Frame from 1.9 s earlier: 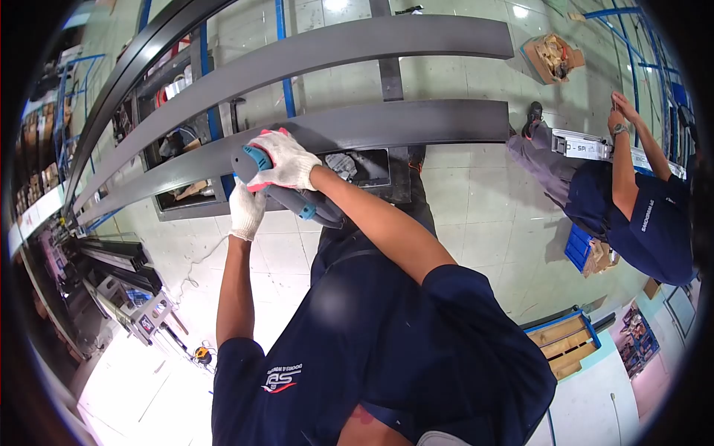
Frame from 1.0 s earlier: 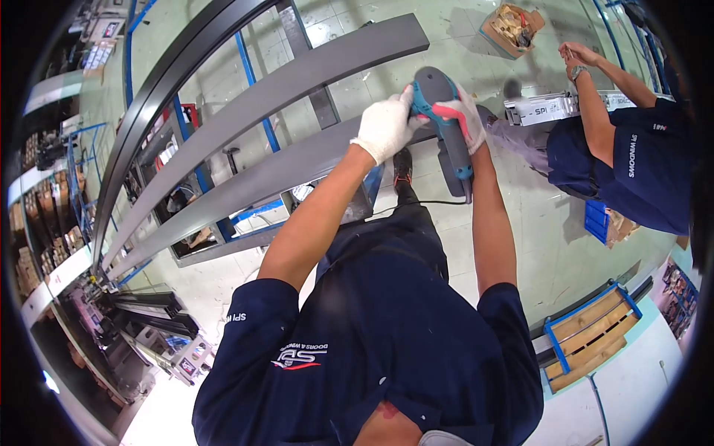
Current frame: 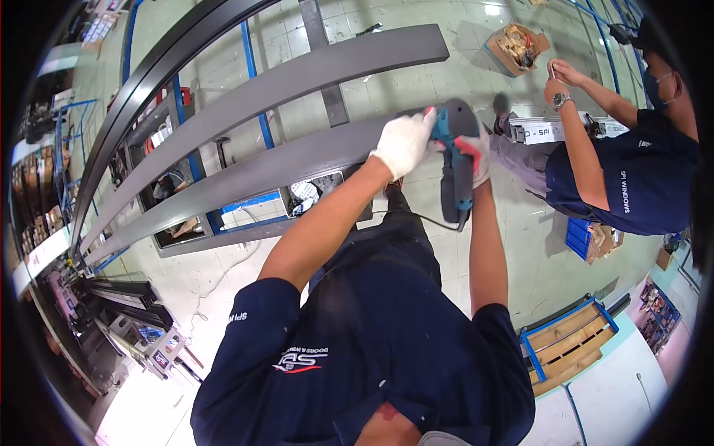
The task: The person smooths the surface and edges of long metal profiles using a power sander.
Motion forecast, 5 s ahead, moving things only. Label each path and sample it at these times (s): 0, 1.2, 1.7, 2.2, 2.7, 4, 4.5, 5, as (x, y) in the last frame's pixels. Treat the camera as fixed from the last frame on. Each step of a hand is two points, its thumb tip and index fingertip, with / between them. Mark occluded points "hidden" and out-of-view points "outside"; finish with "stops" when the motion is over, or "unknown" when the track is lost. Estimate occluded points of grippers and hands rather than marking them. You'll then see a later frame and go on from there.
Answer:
teal and grey power sander: (459, 156) (434, 123) (442, 171) (385, 137) (442, 167) (354, 168) (455, 133) (292, 161)
left hand: (436, 146)/(431, 111) (418, 117)/(404, 93) (417, 167)/(410, 128) (366, 138)/(357, 123) (419, 163)/(416, 122) (339, 172)/(325, 165) (432, 128)/(415, 96) (281, 166)/(266, 157)
right hand: (459, 139)/(457, 110) (427, 96)/(421, 75) (436, 163)/(442, 123) (374, 121)/(372, 96) (442, 157)/(441, 119) (334, 160)/(329, 131) (452, 110)/(442, 92) (264, 149)/(264, 130)

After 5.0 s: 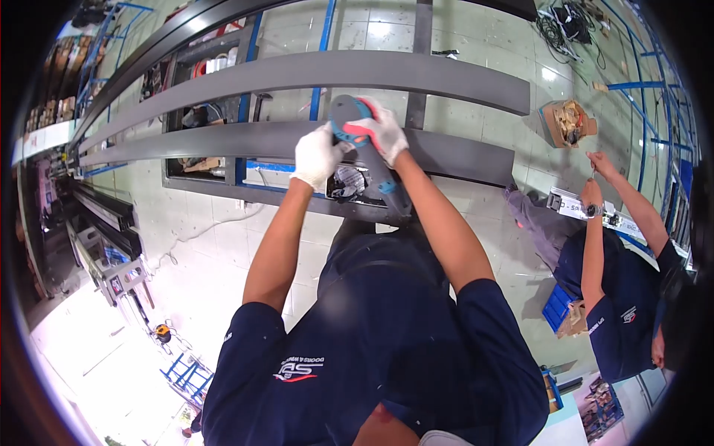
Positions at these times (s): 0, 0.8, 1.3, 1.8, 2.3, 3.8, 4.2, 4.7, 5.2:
teal and grey power sander: (365, 146) (362, 145) (524, 185) (398, 147) (274, 148) (292, 142) (301, 146) (489, 180) (487, 188)
left hand: (350, 146)/(338, 131) (347, 145)/(335, 125) (508, 168)/(501, 144) (378, 143)/(371, 116) (264, 151)/(256, 150) (280, 142)/(273, 134) (291, 147)/(282, 136) (475, 169)/(467, 139) (477, 168)/(469, 145)
right hand: (349, 123)/(350, 104) (346, 124)/(348, 103) (534, 165)/(530, 147) (385, 125)/(392, 102) (246, 130)/(256, 113) (272, 115)/(276, 104) (282, 121)/(291, 106) (509, 148)/(506, 135) (479, 127)/(497, 130)

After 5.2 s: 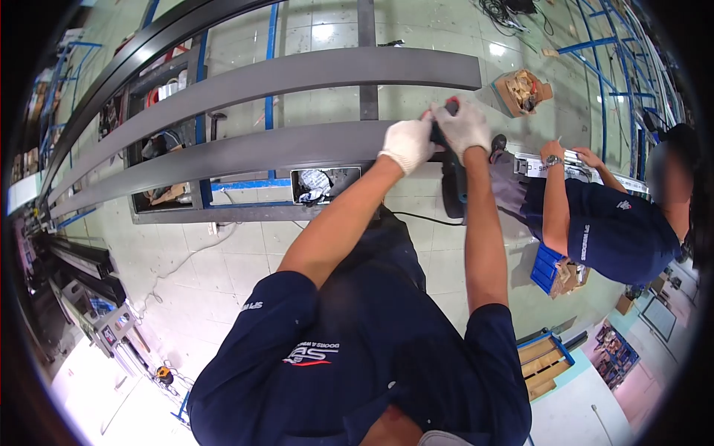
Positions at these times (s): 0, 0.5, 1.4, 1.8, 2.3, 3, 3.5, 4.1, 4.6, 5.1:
teal and grey power sander: (451, 163) (247, 165) (430, 189) (454, 187) (283, 187) (262, 174) (457, 177) (365, 173) (283, 163) (457, 184)
left hand: (437, 145)/(425, 125) (246, 162)/(239, 163) (420, 175)/(412, 146) (450, 175)/(444, 142) (283, 182)/(271, 178) (273, 174)/(258, 169) (446, 167)/(440, 138) (345, 162)/(337, 139) (273, 167)/(262, 159) (439, 172)/(431, 147)
right hand: (433, 106)/(451, 106) (210, 141)/(224, 128) (422, 134)/(437, 134) (458, 132)/(467, 135) (251, 154)/(267, 144) (230, 151)/(247, 141) (451, 127)/(458, 128) (342, 118)/(353, 113) (243, 135)/(261, 123) (459, 131)/(466, 137)

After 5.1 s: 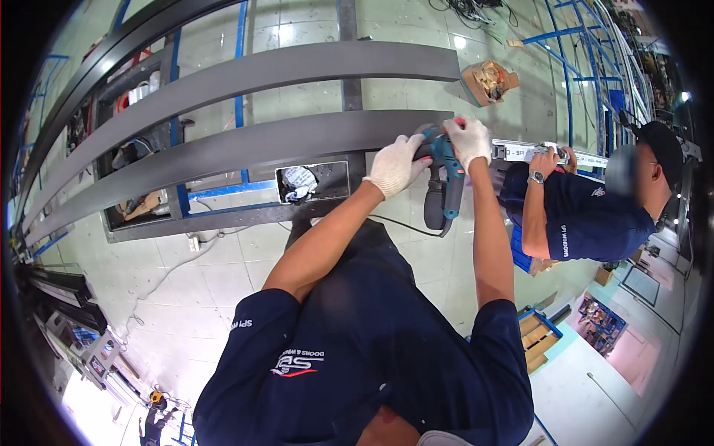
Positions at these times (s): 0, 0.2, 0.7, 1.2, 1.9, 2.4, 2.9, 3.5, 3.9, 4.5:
teal and grey power sander: (447, 172) (455, 165) (437, 154) (419, 154) (387, 155) (352, 157) (307, 171) (234, 183) (208, 187) (328, 151)
left hand: (430, 161)/(420, 137) (436, 159)/(419, 135) (417, 201)/(405, 184) (392, 223)/(386, 213) (345, 239)/(335, 251) (301, 235)/(295, 249) (262, 250)/(260, 263) (204, 249)/(209, 266) (177, 250)/(190, 267) (253, 197)/(251, 222)
right hand: (447, 121)/(452, 126) (466, 117)/(469, 123) (456, 102)/(457, 111) (443, 99)/(445, 108) (421, 95)/(425, 103) (391, 86)/(398, 91) (331, 95)/(340, 102) (214, 135)/(229, 130) (193, 156)/(211, 146) (360, 120)/(370, 114)

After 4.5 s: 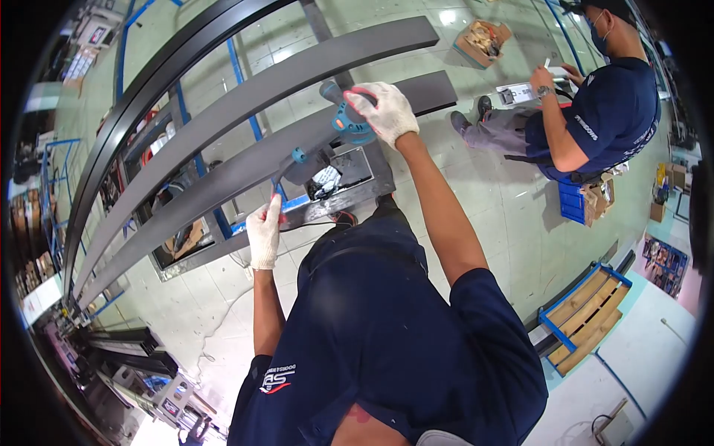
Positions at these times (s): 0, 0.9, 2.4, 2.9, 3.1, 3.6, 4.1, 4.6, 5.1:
teal and grey power sander: (330, 135) (435, 104) (332, 153) (279, 184) (251, 195) (258, 195) (395, 110) (435, 96) (364, 115)
left hand: (277, 196)/(281, 220) (402, 177)/(387, 193) (333, 242)/(326, 253) (300, 259)/(299, 269) (271, 266)/(272, 269) (263, 229)/(253, 215) (409, 154)/(390, 144) (444, 137)/(431, 143) (376, 161)/(373, 169)
right hand: (346, 97)/(358, 92) (444, 56)/(448, 62) (325, 102)/(338, 102) (260, 135)/(269, 133) (227, 154)/(236, 150) (229, 150)/(241, 148) (376, 64)/(387, 66) (425, 50)/(434, 55) (348, 65)/(362, 66)

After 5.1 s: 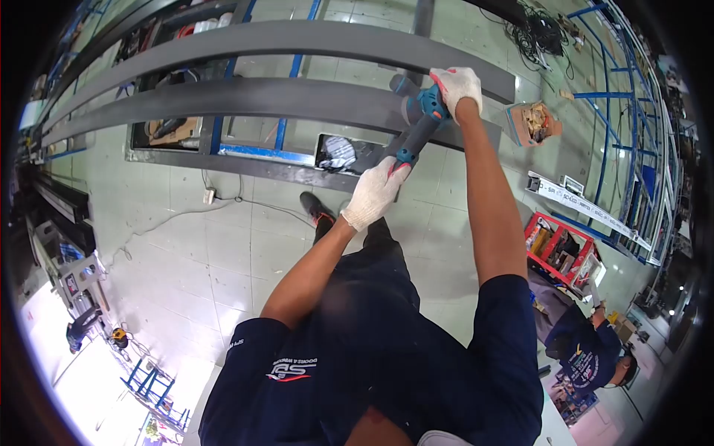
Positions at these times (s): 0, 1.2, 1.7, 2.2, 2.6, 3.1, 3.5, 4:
teal and grey power sander: (419, 123) (232, 110) (426, 128) (388, 117) (229, 106) (198, 109) (326, 107) (471, 147)
left hand: (405, 169)/(396, 174) (240, 157)/(251, 167) (403, 175)/(395, 181) (357, 164)/(353, 170) (210, 151)/(220, 160) (184, 148)/(183, 132) (301, 152)/(301, 129) (442, 183)/(437, 166)
right hand: (434, 72)/(443, 81) (217, 64)/(233, 58) (454, 78)/(463, 85) (416, 67)/(431, 77) (240, 48)/(252, 57) (199, 57)/(214, 63) (352, 57)/(363, 66) (518, 130)/(503, 119)

